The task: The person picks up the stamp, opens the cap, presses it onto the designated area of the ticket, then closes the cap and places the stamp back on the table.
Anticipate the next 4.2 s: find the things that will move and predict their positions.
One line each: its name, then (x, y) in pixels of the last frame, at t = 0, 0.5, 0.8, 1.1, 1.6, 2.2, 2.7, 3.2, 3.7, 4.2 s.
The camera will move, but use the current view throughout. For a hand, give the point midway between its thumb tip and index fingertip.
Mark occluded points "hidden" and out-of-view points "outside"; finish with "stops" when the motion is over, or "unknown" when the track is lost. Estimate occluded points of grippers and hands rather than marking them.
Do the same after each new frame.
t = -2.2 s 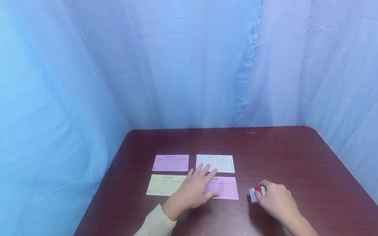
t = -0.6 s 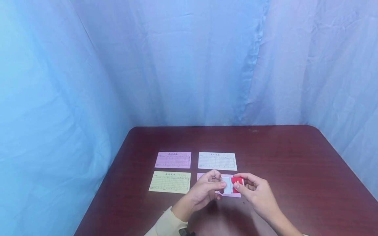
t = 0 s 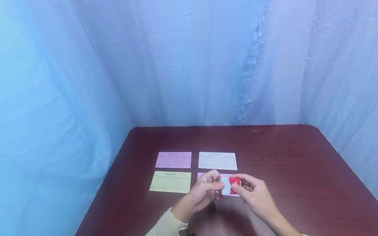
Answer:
red and grey stamp: (233, 186) (234, 187) (233, 187) (233, 188) (232, 189) (232, 189) (231, 189) (239, 182) (240, 183) (242, 184)
grey stamp cap: (222, 186) (223, 186) (223, 186) (222, 187) (221, 188) (220, 188) (214, 184) (208, 177) (206, 179) (202, 181)
left hand: (222, 182) (225, 183) (225, 183) (224, 185) (223, 185) (225, 184) (221, 180) (212, 174) (210, 176) (206, 178)
right hand: (234, 180) (235, 182) (234, 182) (234, 183) (234, 183) (233, 183) (234, 182) (241, 178) (243, 178) (245, 179)

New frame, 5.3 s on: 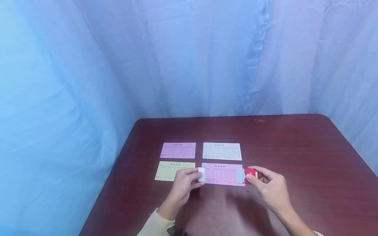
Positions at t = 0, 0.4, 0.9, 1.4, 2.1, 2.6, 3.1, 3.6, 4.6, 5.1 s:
grey stamp cap: (201, 174) (198, 174) (195, 175) (192, 177) (185, 180) (183, 181) (178, 181) (174, 183) (165, 185) (162, 187)
left hand: (205, 171) (201, 171) (197, 171) (195, 174) (189, 177) (187, 178) (181, 178) (176, 179) (169, 182) (165, 184)

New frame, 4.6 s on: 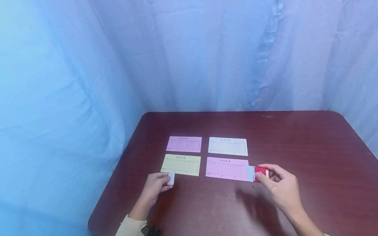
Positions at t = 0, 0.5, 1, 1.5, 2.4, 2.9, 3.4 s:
grey stamp cap: (171, 178) (167, 179) (166, 179) (159, 180) (154, 179) stops
left hand: (174, 175) (171, 176) (168, 176) (161, 176) (155, 176) (155, 175) (188, 166)

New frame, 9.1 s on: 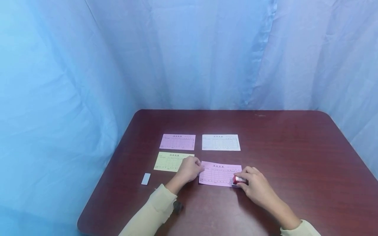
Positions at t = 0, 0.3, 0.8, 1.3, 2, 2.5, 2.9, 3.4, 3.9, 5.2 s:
red and grey stamp: (238, 180) (238, 180) (237, 180) (237, 180) (237, 180) (238, 181) (237, 180) (237, 179) (251, 173) (255, 175)
pink paper ticket: (221, 174) (221, 174) (221, 174) (221, 174) (221, 174) (221, 174) (221, 174) (220, 173) (221, 174) (219, 164)
left hand: (205, 167) (205, 167) (205, 167) (206, 168) (205, 167) (206, 167) (206, 167) (206, 167) (206, 167) (204, 158)
right hand: (238, 178) (237, 178) (237, 178) (237, 177) (238, 178) (238, 178) (238, 179) (238, 179) (250, 171) (256, 172)

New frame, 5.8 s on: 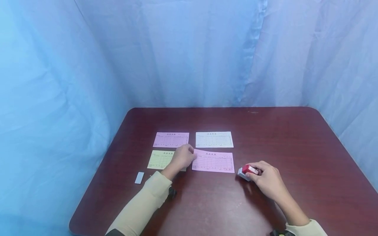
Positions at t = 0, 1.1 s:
left hand: (198, 153) (199, 139)

